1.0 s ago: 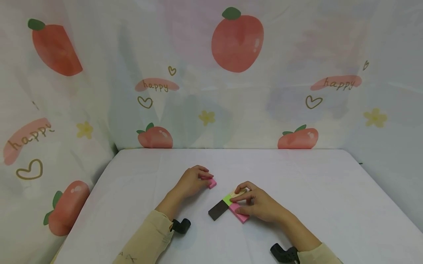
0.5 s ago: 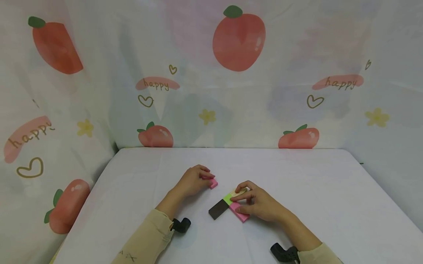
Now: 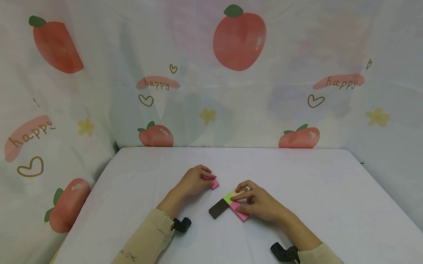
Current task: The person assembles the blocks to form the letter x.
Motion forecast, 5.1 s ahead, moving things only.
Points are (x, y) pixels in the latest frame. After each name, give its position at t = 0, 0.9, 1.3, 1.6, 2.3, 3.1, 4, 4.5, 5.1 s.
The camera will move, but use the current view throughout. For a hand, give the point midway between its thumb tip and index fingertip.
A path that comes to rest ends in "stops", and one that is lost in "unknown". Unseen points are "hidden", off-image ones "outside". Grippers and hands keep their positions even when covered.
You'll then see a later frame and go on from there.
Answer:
pink rectangular block: (213, 183) (215, 186) (216, 186) (216, 186) (218, 187) (219, 189) (220, 190) stops
left hand: (222, 180) (224, 182) (225, 182) (226, 183) (227, 184) (228, 187) (229, 189) stops

